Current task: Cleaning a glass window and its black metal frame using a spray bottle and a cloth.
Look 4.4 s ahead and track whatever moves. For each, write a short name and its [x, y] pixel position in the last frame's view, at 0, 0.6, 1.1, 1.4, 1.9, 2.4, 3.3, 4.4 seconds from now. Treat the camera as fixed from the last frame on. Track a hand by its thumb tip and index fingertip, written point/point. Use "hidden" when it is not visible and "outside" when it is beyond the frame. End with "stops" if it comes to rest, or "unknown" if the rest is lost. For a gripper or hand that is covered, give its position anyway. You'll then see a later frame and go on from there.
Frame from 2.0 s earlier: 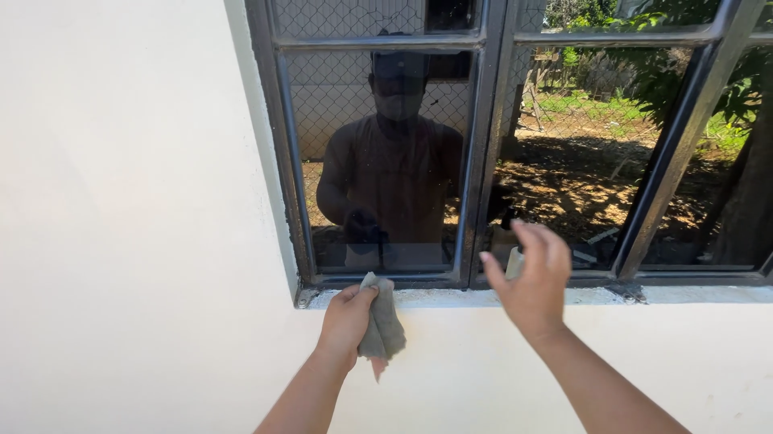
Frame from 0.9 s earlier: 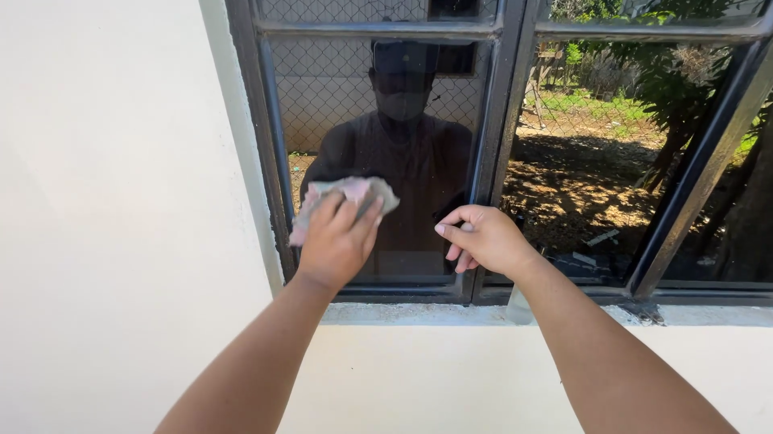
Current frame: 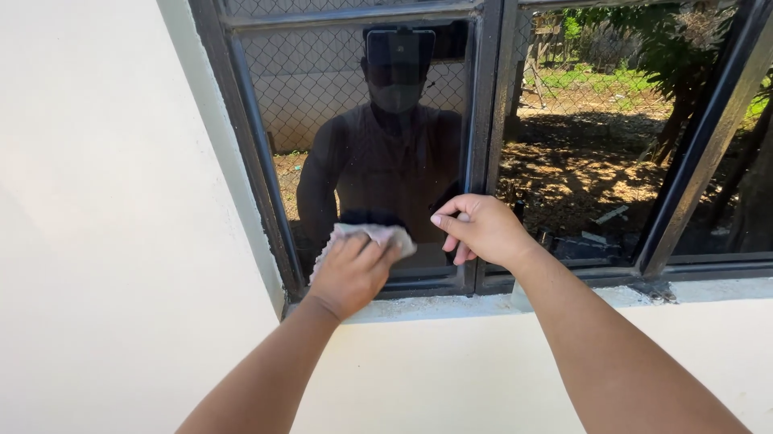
gray and pink cleaning cloth: [366, 245] [381, 247] [385, 259] [385, 253] [379, 246] [378, 253] [378, 267] [408, 199]
left hand: [384, 265]/[395, 243] [386, 268]/[405, 246] [394, 277]/[410, 263] [394, 275]/[407, 258] [389, 266]/[402, 251] [382, 274]/[399, 265] [371, 265]/[371, 257] [332, 258]/[337, 226]
right hand: [435, 218]/[436, 221] [444, 268]/[451, 273] [435, 279]/[443, 284] [435, 278]/[443, 283] [431, 273]/[437, 278] [436, 271]/[438, 278] [449, 253]/[450, 248] [389, 223]/[371, 200]

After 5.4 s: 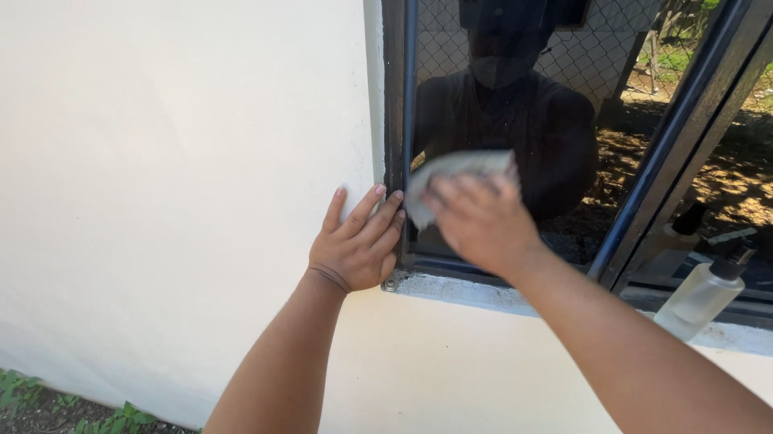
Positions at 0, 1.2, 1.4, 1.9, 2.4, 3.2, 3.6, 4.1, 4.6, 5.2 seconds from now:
gray and pink cleaning cloth: [461, 181] [470, 227] [498, 185] [522, 215] [535, 179] [588, 149] [598, 242] [608, 202] [625, 97] [533, 236]
left hand: [389, 241]/[396, 214] [406, 246]/[421, 211] [428, 256]/[445, 221] [467, 245]/[462, 232] [472, 244]/[466, 235] [473, 242]/[466, 230] [469, 239]/[475, 214] [522, 151]/[535, 113] [523, 154]/[522, 135] [517, 155]/[518, 142]
right hand: [441, 219]/[427, 195] [455, 262]/[436, 234] [487, 225]/[468, 195] [500, 249]/[486, 221] [524, 212]/[507, 180] [589, 171]/[575, 142] [607, 264]/[581, 248] [607, 234]/[595, 193] [583, 138]/[584, 98] [514, 272]/[500, 239]

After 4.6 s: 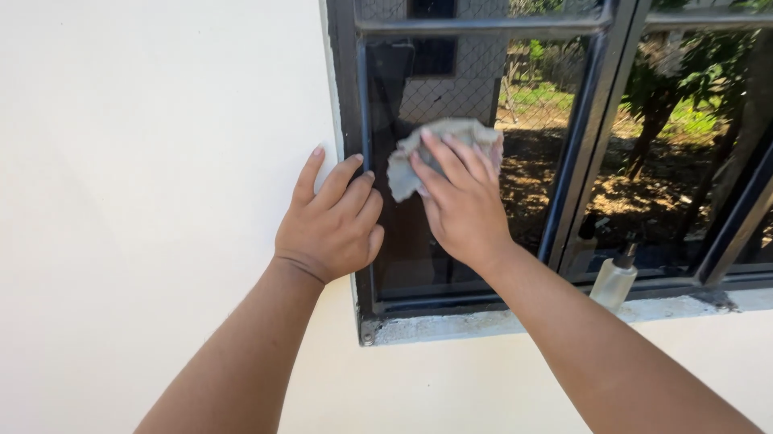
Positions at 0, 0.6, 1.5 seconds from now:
gray and pink cleaning cloth: [443, 154] [412, 281] [551, 273]
left hand: [372, 217]/[368, 199] [366, 219]/[365, 207] [390, 254]/[381, 235]
right hand: [423, 192]/[412, 159] [403, 321]/[384, 291] [543, 293]/[537, 273]

